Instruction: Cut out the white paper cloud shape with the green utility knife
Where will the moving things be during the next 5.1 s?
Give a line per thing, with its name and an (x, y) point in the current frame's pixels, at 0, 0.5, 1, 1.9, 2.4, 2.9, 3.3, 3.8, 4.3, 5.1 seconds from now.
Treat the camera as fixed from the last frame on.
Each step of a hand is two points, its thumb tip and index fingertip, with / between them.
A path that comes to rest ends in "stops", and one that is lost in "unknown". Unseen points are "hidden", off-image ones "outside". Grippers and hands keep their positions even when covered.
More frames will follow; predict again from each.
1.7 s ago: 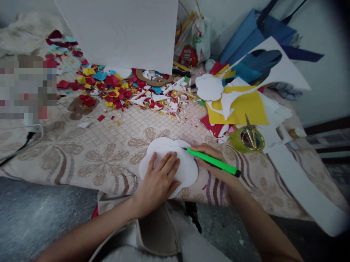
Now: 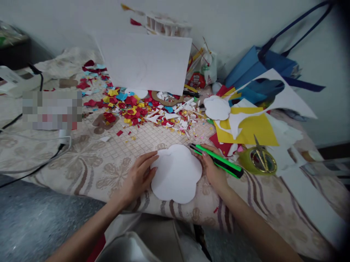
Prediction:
green utility knife: (217, 159) (214, 160) (214, 159) (211, 164) (209, 167) (208, 170) (215, 164) (209, 161) (207, 159) (213, 168)
left hand: (154, 167)/(160, 158) (161, 177)/(167, 167) (162, 179)/(168, 168) (175, 199)/(182, 180) (175, 198)/(183, 180) unknown

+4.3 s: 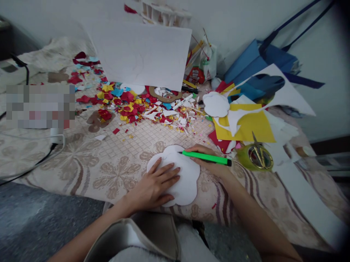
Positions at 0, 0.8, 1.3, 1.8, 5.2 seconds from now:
green utility knife: (206, 157) (212, 166) (210, 168) (208, 167) hidden
left hand: (172, 196)/(183, 180) (176, 195)/(182, 178) (177, 195)/(183, 177) (180, 198)/(182, 178) (183, 197)/(184, 177)
right hand: (190, 154)/(187, 150) (195, 158)/(193, 151) (193, 161)/(190, 156) (192, 161)/(188, 156) unknown

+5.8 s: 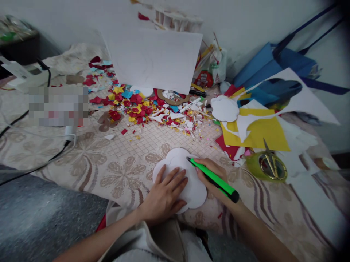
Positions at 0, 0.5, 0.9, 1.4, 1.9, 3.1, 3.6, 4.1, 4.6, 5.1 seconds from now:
green utility knife: (213, 178) (223, 169) (221, 167) (222, 165) (222, 166) hidden hidden (229, 174) (225, 177) (225, 179)
right hand: (196, 170)/(192, 163) (206, 162)/(204, 156) (206, 161)/(202, 156) stops

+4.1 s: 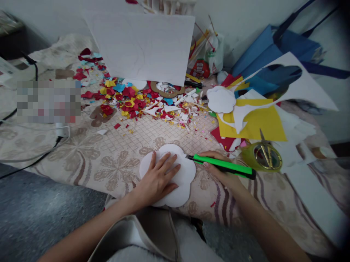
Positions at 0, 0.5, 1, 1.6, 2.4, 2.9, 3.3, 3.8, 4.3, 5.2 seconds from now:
green utility knife: (221, 165) (218, 168) (217, 170) (218, 170) (216, 174) (212, 177) (224, 174) (219, 173) (214, 172) (218, 170)
right hand: (203, 161)/(200, 154) (200, 165)/(196, 159) (200, 166)/(195, 161) (200, 163)/(195, 158) (199, 166)/(194, 160) (196, 168)/(190, 162) (202, 165)/(197, 160) unknown

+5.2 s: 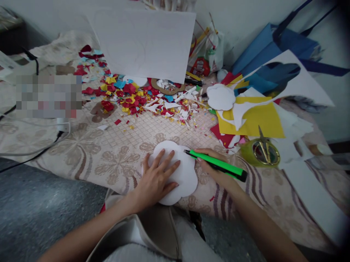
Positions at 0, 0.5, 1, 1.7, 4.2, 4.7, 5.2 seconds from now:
left hand: (176, 181)/(180, 164) (175, 180)/(180, 164) (176, 179)/(179, 163) (174, 181)/(182, 171) (176, 176)/(182, 165) stops

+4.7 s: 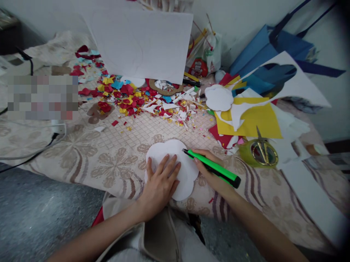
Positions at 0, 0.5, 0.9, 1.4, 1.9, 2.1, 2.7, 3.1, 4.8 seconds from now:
green utility knife: hidden (209, 167) (217, 169) (214, 169) (224, 163) (221, 164) (218, 164) (217, 164) hidden
left hand: (174, 178)/(181, 166) (173, 179)/(181, 167) (174, 180)/(182, 170) (175, 180)/(183, 169) (179, 182)/(182, 169) (178, 181)/(182, 169) (178, 181)/(183, 169) (176, 182)/(182, 169) (178, 185)/(180, 167)

